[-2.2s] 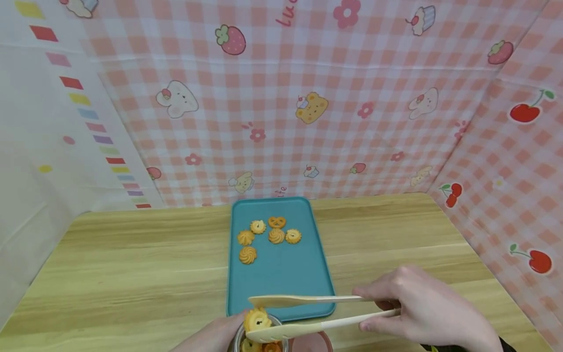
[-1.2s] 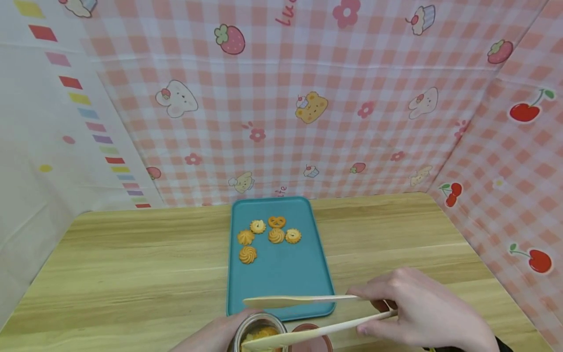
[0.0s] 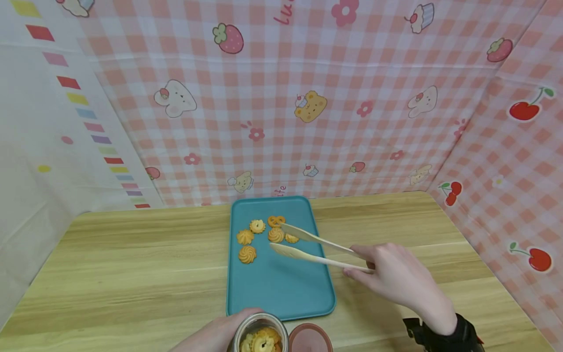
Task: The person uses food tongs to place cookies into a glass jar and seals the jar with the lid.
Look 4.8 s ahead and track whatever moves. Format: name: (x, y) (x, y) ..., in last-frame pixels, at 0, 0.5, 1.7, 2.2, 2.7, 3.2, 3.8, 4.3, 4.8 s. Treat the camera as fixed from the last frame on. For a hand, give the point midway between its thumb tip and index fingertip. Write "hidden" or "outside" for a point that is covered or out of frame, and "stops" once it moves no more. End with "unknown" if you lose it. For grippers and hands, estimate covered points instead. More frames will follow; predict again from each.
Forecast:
cream food tongs: (324, 251) (327, 247) (326, 245) (328, 245) (330, 251) (329, 264) (327, 310) (325, 324) (318, 305)
pale ring cookie: (292, 237) (292, 237) (293, 235) (293, 235) (289, 242) (277, 257) (258, 318) (253, 337) (264, 345)
right hand: (340, 260) (342, 259) (341, 257) (342, 257) (348, 262) (352, 274) (354, 310) (358, 325) (342, 303)

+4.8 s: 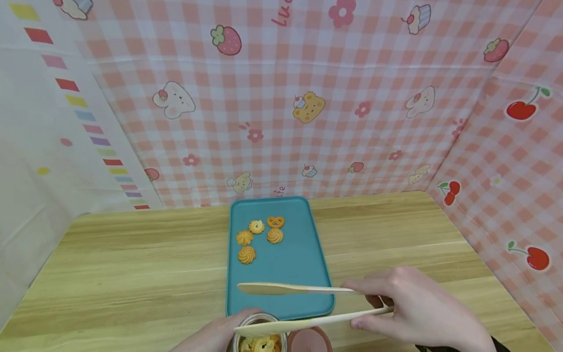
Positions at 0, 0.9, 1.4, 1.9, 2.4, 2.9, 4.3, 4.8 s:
cream food tongs: (317, 305) (296, 270) (285, 260) (284, 262) (283, 262) (285, 260) (323, 297) (322, 318)
golden swirl cookie: (246, 255) (246, 255) (246, 255) (246, 255) (248, 252) (249, 251) (260, 306) (258, 332)
right hand: (341, 303) (316, 276) (304, 270) (303, 273) (302, 274) (302, 267) (350, 295) (353, 314)

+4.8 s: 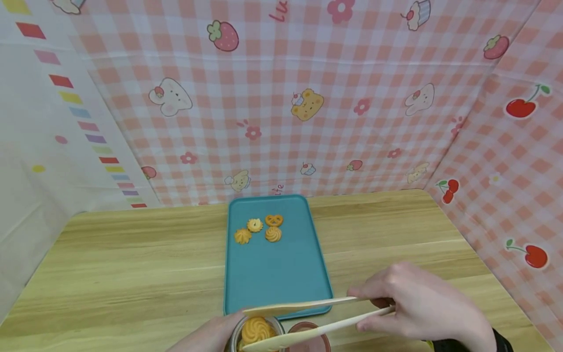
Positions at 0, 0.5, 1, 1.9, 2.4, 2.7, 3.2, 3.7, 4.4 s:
cream food tongs: (320, 317) (317, 304) (313, 275) (303, 242) (302, 242) (302, 243) (303, 243) (303, 244) (309, 259)
golden swirl cookie: (273, 234) (273, 234) (273, 234) (273, 234) (273, 234) (273, 234) (273, 234) (271, 236) (263, 253)
right hand: (351, 313) (342, 299) (335, 277) (320, 252) (320, 253) (320, 254) (319, 255) (321, 252) (334, 270)

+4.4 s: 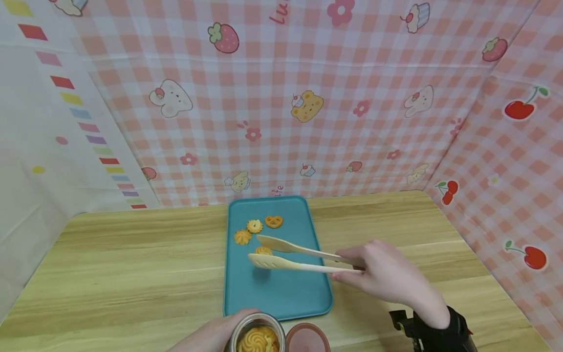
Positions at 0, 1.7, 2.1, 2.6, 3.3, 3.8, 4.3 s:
cream food tongs: (309, 260) (312, 301) (308, 266) (303, 247) (308, 234) stops
golden swirl cookie: (263, 254) (254, 341) stops
right hand: (333, 271) (337, 292) (330, 269) (322, 256) (322, 246) (319, 245) (316, 244)

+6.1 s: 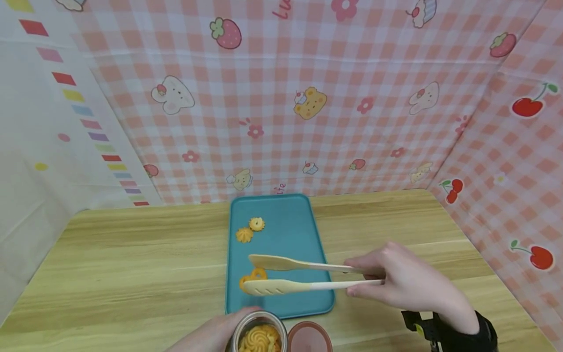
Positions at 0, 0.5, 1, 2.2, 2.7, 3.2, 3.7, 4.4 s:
cream food tongs: (315, 276) (322, 312) (323, 307) (309, 254) (306, 244) (298, 238) (291, 227) (286, 231)
pretzel-shaped cookie: (253, 280) (254, 334) (271, 345) stops
right hand: (339, 279) (353, 306) (352, 300) (327, 261) (324, 253) (317, 249) (307, 240) (300, 240)

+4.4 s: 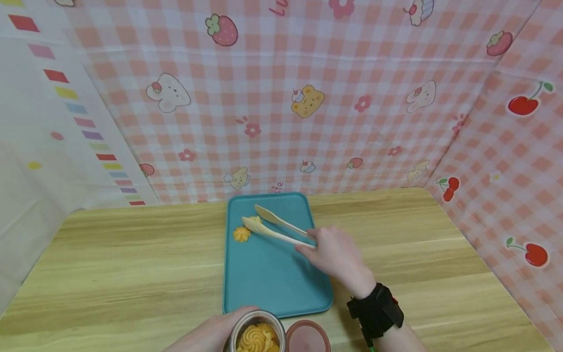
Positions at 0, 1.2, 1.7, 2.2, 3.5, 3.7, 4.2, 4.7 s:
cream food tongs: (283, 230) (293, 233) (300, 259) (309, 285) (314, 298) (309, 284) (302, 256) (286, 243)
pale ring cookie: (254, 222) (253, 226) (249, 258) (248, 296) hidden hidden hidden hidden
right hand: (298, 239) (312, 245) (328, 269) (336, 284) (342, 292) (334, 282) (324, 262) (307, 251)

